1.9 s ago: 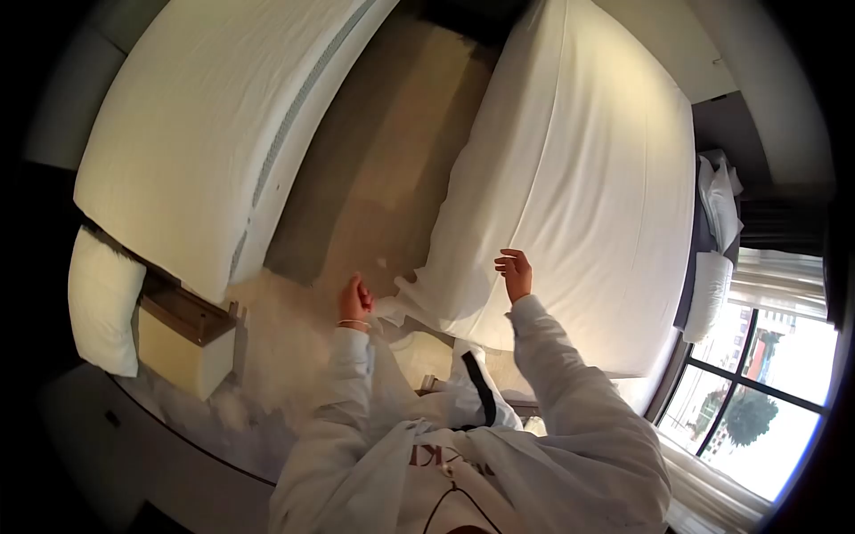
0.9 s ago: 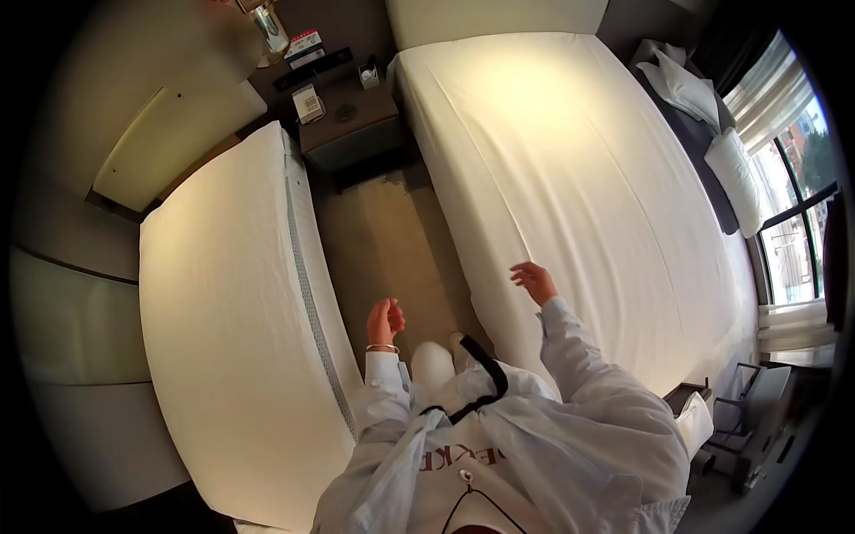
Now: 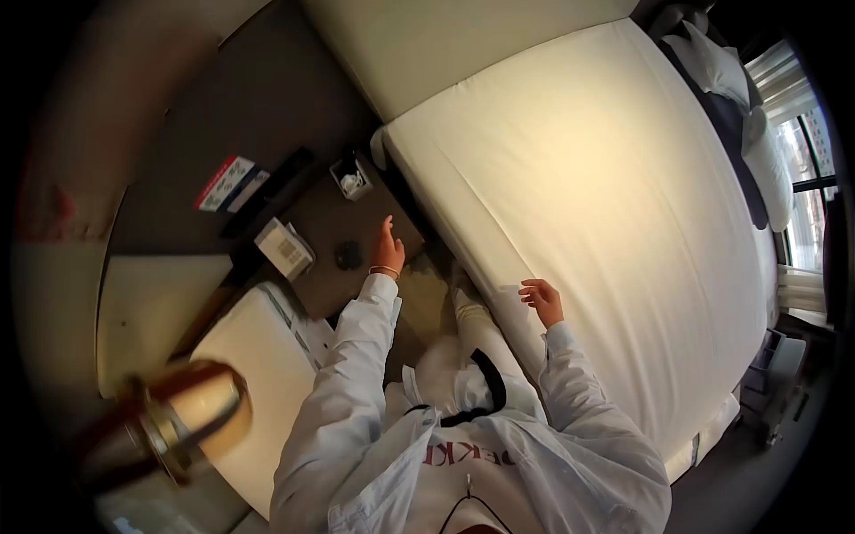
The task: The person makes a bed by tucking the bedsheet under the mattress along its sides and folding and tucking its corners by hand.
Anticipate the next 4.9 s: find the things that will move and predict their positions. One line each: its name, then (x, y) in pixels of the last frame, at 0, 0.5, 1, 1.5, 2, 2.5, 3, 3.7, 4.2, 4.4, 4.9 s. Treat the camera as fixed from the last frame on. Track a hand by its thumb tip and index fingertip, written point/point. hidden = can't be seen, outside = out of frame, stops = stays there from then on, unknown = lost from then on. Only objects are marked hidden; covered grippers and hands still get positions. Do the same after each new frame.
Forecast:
white bedsheet: (594, 214) (547, 188) (560, 190) (578, 216) (573, 194) (567, 199) (567, 205) (590, 207) (589, 232) stops
left hand: (400, 241)/(394, 221) (384, 150)/(380, 136) (385, 133)/(383, 135) (409, 165)/(404, 171) (441, 200)/(443, 192) (446, 194)/(452, 185) (454, 198)/(459, 194) (466, 194)/(468, 189) (520, 267)/(526, 271) (564, 320)/(567, 323) (574, 429)/(571, 429)
right hand: (531, 287)/(523, 284) (474, 233)/(467, 228) (476, 243)/(471, 233) (483, 263)/(481, 258) (484, 256)/(481, 252) (487, 253)/(487, 248) (501, 265)/(497, 262) (517, 252)/(510, 251) (550, 323)/(554, 315) (558, 389)/(565, 382) (556, 483)/(561, 482)

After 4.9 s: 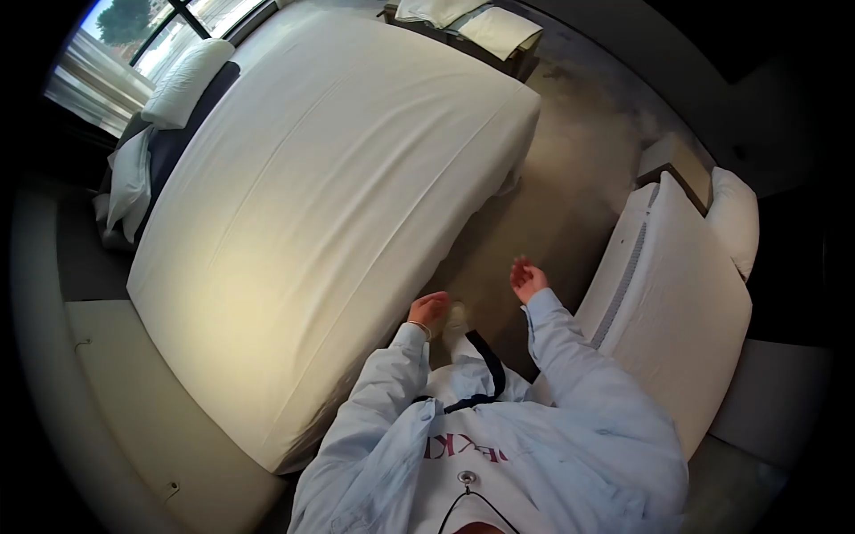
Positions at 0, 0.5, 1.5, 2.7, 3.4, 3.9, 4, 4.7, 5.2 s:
white bedsheet: (327, 220) (327, 220) (410, 102) (425, 36) (304, 176) stops
left hand: (437, 299)/(445, 292) (447, 241)/(463, 248) (498, 152)/(500, 156) (502, 64)/(485, 53) (492, 65)/(485, 70) outside outside outside outside
right hand: (523, 268)/(522, 257) (512, 221)/(510, 210) (528, 102)/(525, 112) (535, 79)/(529, 84) (558, 28)/(553, 31) outside outside outside outside

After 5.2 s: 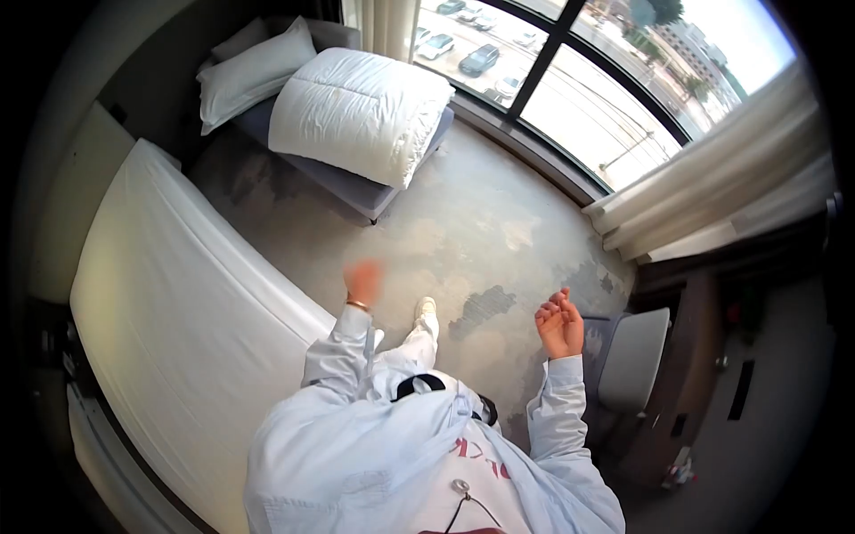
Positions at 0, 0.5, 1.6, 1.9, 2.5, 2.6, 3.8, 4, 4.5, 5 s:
white bedsheet: (187, 334) (187, 334) (187, 334) (187, 334) (298, 359) (305, 365) (340, 375) (334, 380) (333, 385) (315, 371)
left hand: (379, 263)/(368, 275) (338, 213)/(335, 229) (272, 316)/(267, 323) (280, 334)/(262, 352) (327, 349)/(312, 365) (338, 341)/(325, 357) (360, 340)/(356, 348) (357, 341)/(354, 351) (353, 343)/(351, 351) (374, 354)/(369, 361)
right hand: (561, 298)/(565, 286) (500, 149)/(496, 142) (285, 193)/(284, 201) (270, 257)/(272, 264) (304, 309)/(289, 318) (316, 323)/(299, 329) (341, 323)/(337, 330) (341, 329)/(337, 334) (338, 337)/(333, 342) (345, 332)/(337, 337)

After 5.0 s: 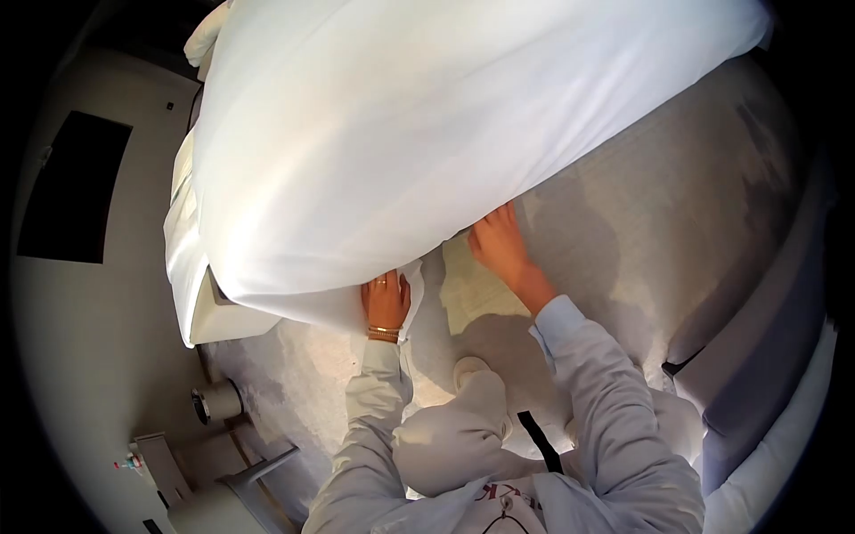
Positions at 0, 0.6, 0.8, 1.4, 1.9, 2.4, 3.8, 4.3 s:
white bedsheet: (401, 127) (385, 151) (368, 158) (343, 176) (377, 170) (407, 123) (392, 148) (423, 111)
left hand: (405, 279)/(393, 261) (408, 273)/(389, 257) (402, 262)/(383, 249) (425, 276)/(413, 264) (450, 261)/(456, 239) (450, 242)/(437, 214) (504, 268)/(508, 228) (525, 201)/(527, 166)
right hand: (478, 231)/(469, 206) (445, 261)/(425, 246) (435, 259)/(420, 245) (412, 243)/(411, 236) (574, 179)/(586, 155) (524, 162)/(600, 103) (538, 190)/(575, 150) (576, 180)/(564, 153)

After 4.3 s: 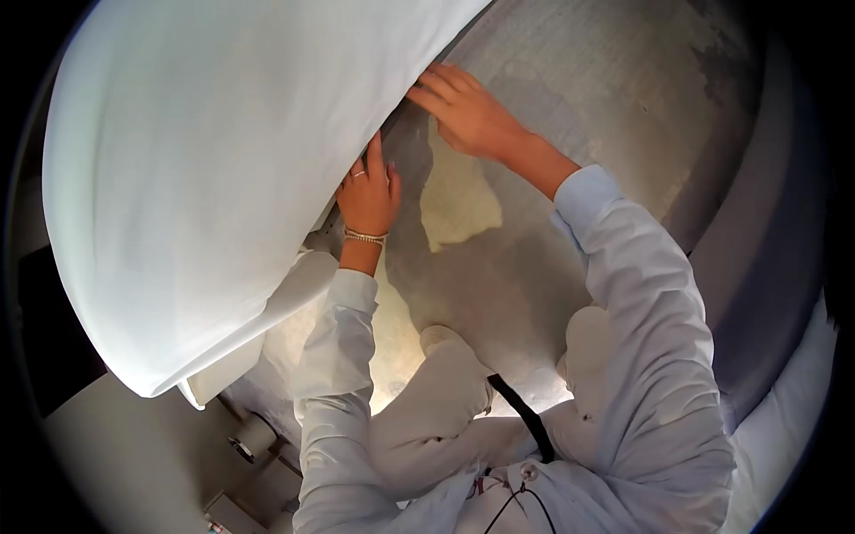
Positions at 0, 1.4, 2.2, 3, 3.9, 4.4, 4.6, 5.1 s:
white bedsheet: (214, 154) (190, 116) outside (303, 14) (277, 10) (241, 85) (225, 105) (230, 115)
left hand: (389, 169)/(370, 131) (374, 269)/(372, 257) (419, 108)/(443, 83) (402, 125)/(382, 82) (372, 88)/(362, 51) (467, 146)/(483, 126) (451, 165)/(466, 145) (402, 139)/(390, 100)

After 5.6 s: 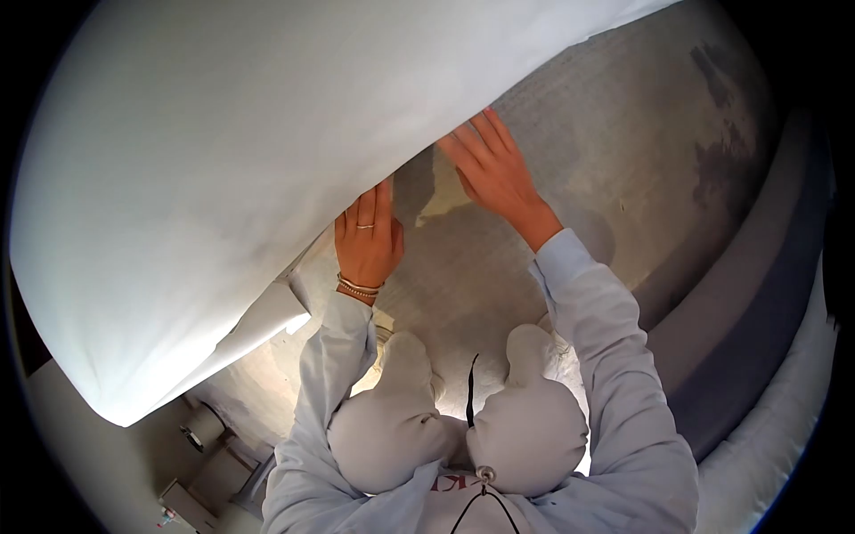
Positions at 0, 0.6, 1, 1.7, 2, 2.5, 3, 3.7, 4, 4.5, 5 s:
white bedsheet: (227, 140) (230, 142) (214, 155) (211, 177) (212, 181) (214, 190) (210, 196) (230, 135) (201, 194) (192, 237) (196, 210)
left hand: (387, 215)/(383, 177) (398, 234)/(409, 214) (398, 238)/(411, 213) (396, 240)/(398, 195) (399, 244)/(410, 203) (388, 240)/(388, 199) (354, 249)/(344, 217) (365, 220)/(338, 191) (348, 241)/(338, 206) (326, 280)/(293, 266) (310, 282)/(299, 265)
right hand: (467, 150)/(437, 132) (547, 72)/(513, 54) (447, 120)/(452, 106) (478, 135)/(473, 124) (465, 130)/(456, 122) (481, 137)/(488, 140) (403, 216)/(372, 196) (370, 202)/(352, 178) (381, 200)/(353, 182) (375, 200)/(353, 187) (385, 208)/(360, 190)

